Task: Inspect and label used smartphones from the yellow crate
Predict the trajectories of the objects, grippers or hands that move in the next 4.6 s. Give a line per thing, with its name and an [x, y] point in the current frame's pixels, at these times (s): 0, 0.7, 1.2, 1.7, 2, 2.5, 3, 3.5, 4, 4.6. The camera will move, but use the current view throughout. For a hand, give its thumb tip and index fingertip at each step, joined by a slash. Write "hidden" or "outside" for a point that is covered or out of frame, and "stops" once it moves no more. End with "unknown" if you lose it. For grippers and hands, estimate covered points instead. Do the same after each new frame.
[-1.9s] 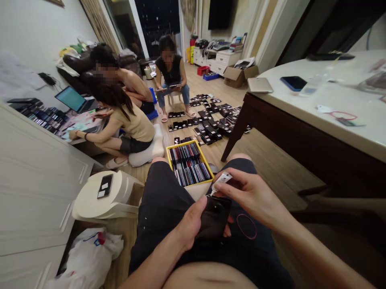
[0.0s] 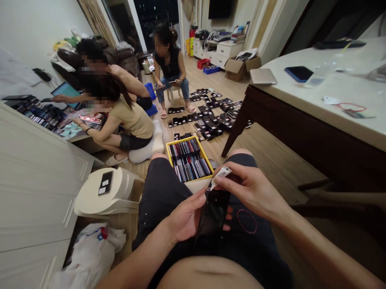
black smartphone: [212, 215] [210, 220] [211, 220] [212, 220] [212, 221] [213, 222] [218, 214] [220, 212] [223, 209] [220, 210]
white glue tube: [221, 175] [219, 176] [222, 176] [220, 177] [217, 180] [220, 180] [226, 178] [228, 180] [227, 179] [224, 180]
left hand: [207, 196]/[221, 189] [204, 199]/[216, 187] [206, 203]/[216, 191] [205, 199]/[214, 193] [205, 200]/[220, 189] [208, 199]/[217, 193] [215, 205]/[210, 188] [221, 215]/[213, 192] [222, 219]/[214, 191] [219, 213]/[209, 198]
right hand: [215, 177]/[216, 181] [213, 178]/[213, 181] [215, 179]/[214, 182] [212, 181]/[212, 184] [211, 183]/[211, 187] [216, 180]/[215, 187] [218, 181]/[217, 182] [221, 182]/[219, 182] [222, 181]/[220, 186] [218, 182]/[217, 186]

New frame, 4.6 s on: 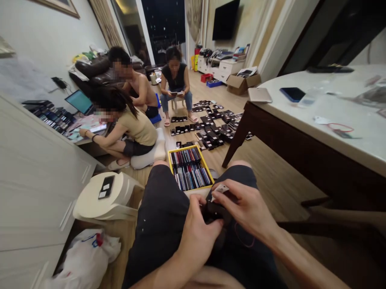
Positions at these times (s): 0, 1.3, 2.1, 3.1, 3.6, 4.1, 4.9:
black smartphone: [217, 220] [218, 224] [218, 225] [207, 221] [208, 223] [208, 228] [219, 229]
white glue tube: [221, 189] [220, 188] [221, 196] [304, 172] hidden hidden hidden
red rubber band: [244, 236] [244, 236] [244, 236] [244, 236] [244, 236] [244, 236] [239, 218]
left hand: [216, 222]/[207, 207] [215, 219]/[208, 205] [215, 220]/[209, 205] [204, 196]/[201, 197] [208, 199]/[205, 197] [205, 199]/[205, 202] [215, 208]/[220, 210]
right hand: [215, 191]/[215, 195] [215, 192]/[215, 196] [216, 193]/[213, 197] [294, 168]/[298, 166] unknown

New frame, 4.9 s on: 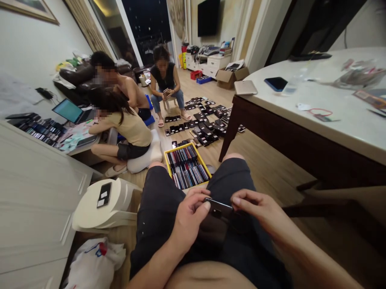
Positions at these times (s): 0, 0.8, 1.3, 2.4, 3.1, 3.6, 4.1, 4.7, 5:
black smartphone: [214, 223] [214, 222] [202, 219] [154, 174] [162, 171] [178, 184] [179, 177] [176, 167] [176, 166]
red rubber band: [234, 210] [230, 209] hidden hidden [172, 167] [181, 164] [175, 166] [177, 176] [177, 173]
left hand: [209, 203]/[214, 205] [211, 200]/[212, 202] [194, 191]/[195, 191] [147, 162]/[147, 164] [158, 161]/[160, 162] [176, 165]/[178, 169] [174, 160]/[176, 164] [164, 156]/[161, 159] [163, 158]/[160, 160]
right hand: [230, 196]/[231, 204] [232, 204]/[236, 211] [229, 209]/[225, 210] [179, 180]/[182, 179] [171, 165]/[174, 167] [184, 156]/[188, 162] [183, 177]/[177, 168] [189, 184]/[187, 189] [190, 184]/[187, 186]

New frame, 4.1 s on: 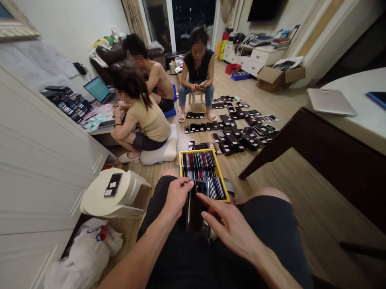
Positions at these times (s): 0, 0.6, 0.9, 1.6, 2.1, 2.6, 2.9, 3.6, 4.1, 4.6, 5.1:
black smartphone: [198, 206] [194, 186] [195, 186] [199, 188] [199, 188] [198, 190] [200, 197] [210, 202] [211, 180] [217, 164] [211, 159]
red rubber band: [195, 190] [195, 202] [196, 198] [197, 191] [196, 191] [194, 191] [195, 196] [205, 200] [206, 180] hidden hidden
left hand: [197, 181]/[196, 185] [183, 168]/[178, 171] [181, 170]/[177, 171] [185, 172]/[183, 173] [187, 170]/[184, 173] [194, 172]/[190, 175] [198, 177]/[194, 177] [209, 187]/[206, 183] [209, 165]/[207, 170] [207, 166]/[209, 162] [207, 164]/[209, 162]
right hand: [205, 212]/[197, 194] [210, 224]/[206, 227] [211, 223]/[207, 223] [210, 216]/[206, 210] [212, 219]/[206, 211] [211, 204]/[212, 195] [206, 207]/[203, 207] [205, 202]/[204, 195] [209, 180]/[207, 180] [216, 167]/[215, 167] [211, 163]/[212, 164]

